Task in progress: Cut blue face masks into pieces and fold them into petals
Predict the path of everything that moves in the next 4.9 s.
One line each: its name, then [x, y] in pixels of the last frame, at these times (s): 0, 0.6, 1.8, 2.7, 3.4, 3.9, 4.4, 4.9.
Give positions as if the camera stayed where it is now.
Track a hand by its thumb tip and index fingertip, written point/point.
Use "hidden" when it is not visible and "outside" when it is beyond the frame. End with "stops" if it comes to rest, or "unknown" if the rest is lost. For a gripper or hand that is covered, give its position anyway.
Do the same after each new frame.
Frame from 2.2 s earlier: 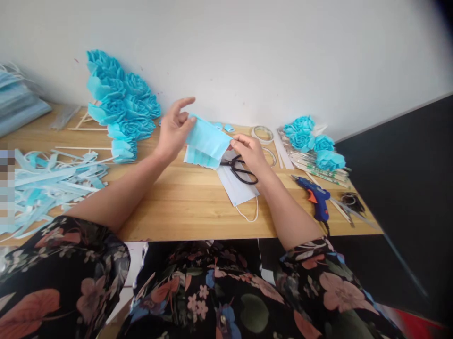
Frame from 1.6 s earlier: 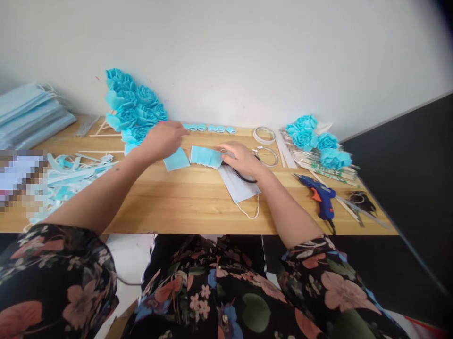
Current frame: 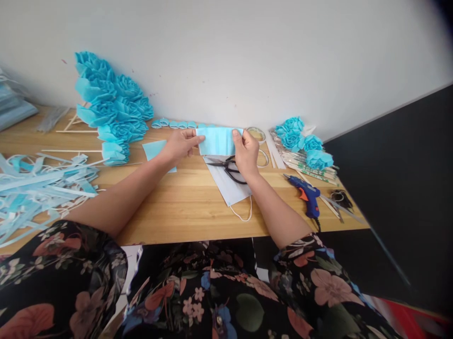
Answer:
blue cut mask piece: [217, 141] [216, 140] [212, 142] [222, 149] [211, 160] [210, 154] [205, 138] [206, 130]
left hand: [207, 137]/[200, 142] [205, 133]/[198, 140] [213, 136]/[215, 135] [222, 150]/[219, 154] [220, 141]/[214, 142] [214, 136]/[210, 133] [197, 119]/[190, 126] [191, 117]/[185, 125]
right hand: [235, 128]/[239, 144] [235, 130]/[241, 145] [238, 126]/[234, 114] [235, 127]/[237, 140] [219, 139]/[222, 144] [213, 147]/[217, 151] [211, 150]/[219, 155] [225, 135]/[228, 145]

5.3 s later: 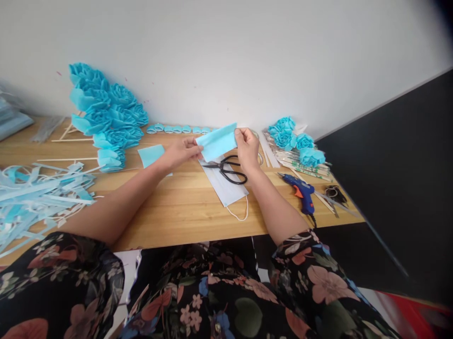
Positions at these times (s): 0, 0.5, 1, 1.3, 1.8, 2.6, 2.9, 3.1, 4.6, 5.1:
blue cut mask piece: [152, 156] [152, 156] [152, 156] [152, 156] [149, 154] [176, 153] [190, 174] [188, 170] [210, 162] [216, 152]
blue cut mask piece: [218, 142] [190, 169] [188, 167] [189, 165] [187, 165] [176, 166] [176, 166] [176, 166] [208, 166] [215, 156]
left hand: [207, 148]/[199, 151] [172, 189]/[161, 199] [187, 184]/[186, 184] [187, 182]/[187, 180] [189, 182]/[188, 178] [184, 156]/[192, 152] [196, 181]/[200, 183] [191, 185]/[198, 181] [211, 149]/[205, 157] [210, 158]/[207, 157]
right hand: [236, 127]/[236, 138] [187, 152]/[188, 156] [183, 151]/[185, 154] [177, 146]/[176, 146] [157, 142]/[161, 141] [181, 143]/[183, 137] [189, 150]/[193, 152] [185, 152]/[190, 155] [215, 145]/[219, 141] [226, 140]/[230, 144]

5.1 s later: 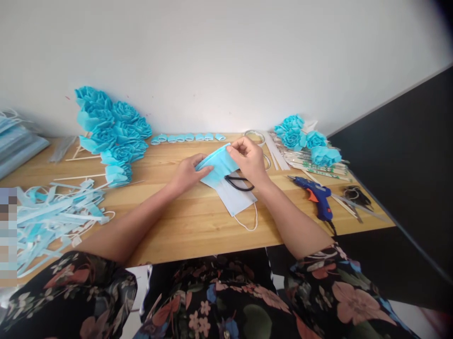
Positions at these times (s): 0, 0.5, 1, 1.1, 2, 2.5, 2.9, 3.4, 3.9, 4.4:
blue cut mask piece: [218, 164] [209, 159] [214, 178] [211, 170] [218, 159] [205, 150] [189, 153] [179, 154] stops
blue cut mask piece: [218, 167] [209, 161] [214, 180] [211, 172] [218, 161] [205, 152] [189, 154] [179, 156] stops
black-handled scissors: [238, 181] [238, 181] [238, 181] [238, 181] [238, 181] [238, 181] [238, 181] [233, 173] [236, 170] [250, 151]
left hand: [214, 167]/[211, 165] [197, 147]/[194, 154] [212, 158]/[204, 165] [205, 152]/[198, 160] [206, 157]/[199, 159] [190, 148]/[187, 149] [174, 150]/[176, 142] [192, 160]/[195, 156] [207, 165]/[210, 165] [230, 201]/[230, 194]
right hand: [229, 148]/[233, 151] [228, 148]/[227, 137] [215, 166]/[218, 170] [217, 164]/[224, 168] [236, 140]/[239, 152] [233, 143]/[230, 142] [234, 162]/[232, 159] [232, 171]/[230, 164] [237, 177]/[230, 159] [250, 154]/[253, 142]

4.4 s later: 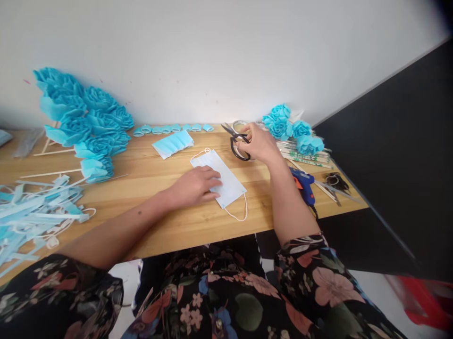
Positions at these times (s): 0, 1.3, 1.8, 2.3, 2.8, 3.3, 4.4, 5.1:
black-handled scissors: [239, 141] [246, 150] [246, 150] [246, 150] [246, 150] [246, 150] [232, 152] [234, 141]
pale face mask with ear loops: [219, 178] [179, 154] [178, 158] [198, 161] [207, 158] [175, 147] hidden [168, 150]
left hand: [218, 192]/[219, 185] [192, 146]/[193, 147] [186, 140]/[189, 150] [209, 170]/[207, 167] [209, 171]/[210, 169] [184, 139]/[189, 142] unknown
right hand: [239, 144]/[242, 132] [215, 134]/[208, 146] [206, 145]/[212, 153] [220, 131]/[220, 139] [225, 127]/[223, 134] [206, 145]/[207, 156] [235, 156]/[234, 142] [232, 135]/[217, 134]

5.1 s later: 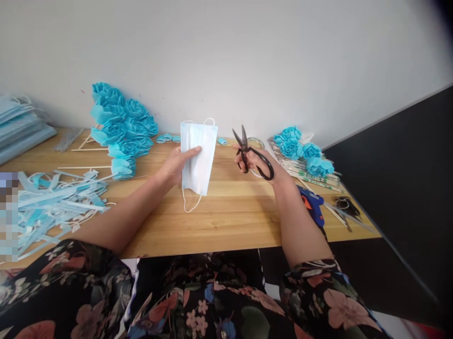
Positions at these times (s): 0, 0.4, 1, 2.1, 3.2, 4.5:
black-handled scissors: [250, 156] [245, 161] [249, 156] [244, 160] [238, 167] [238, 167]
pale face mask with ear loops: [199, 158] [202, 165] [210, 174] [197, 165] stops
left hand: [201, 147]/[201, 148] [207, 154]/[204, 157] [211, 157]/[213, 167] [206, 157]/[200, 155] [208, 161]/[205, 157] [206, 161]/[203, 159]
right hand: [248, 151]/[233, 148] [238, 159]/[230, 155] [230, 155]/[233, 145] [233, 161]/[230, 159] [226, 170]/[223, 170] [226, 170]/[224, 169]

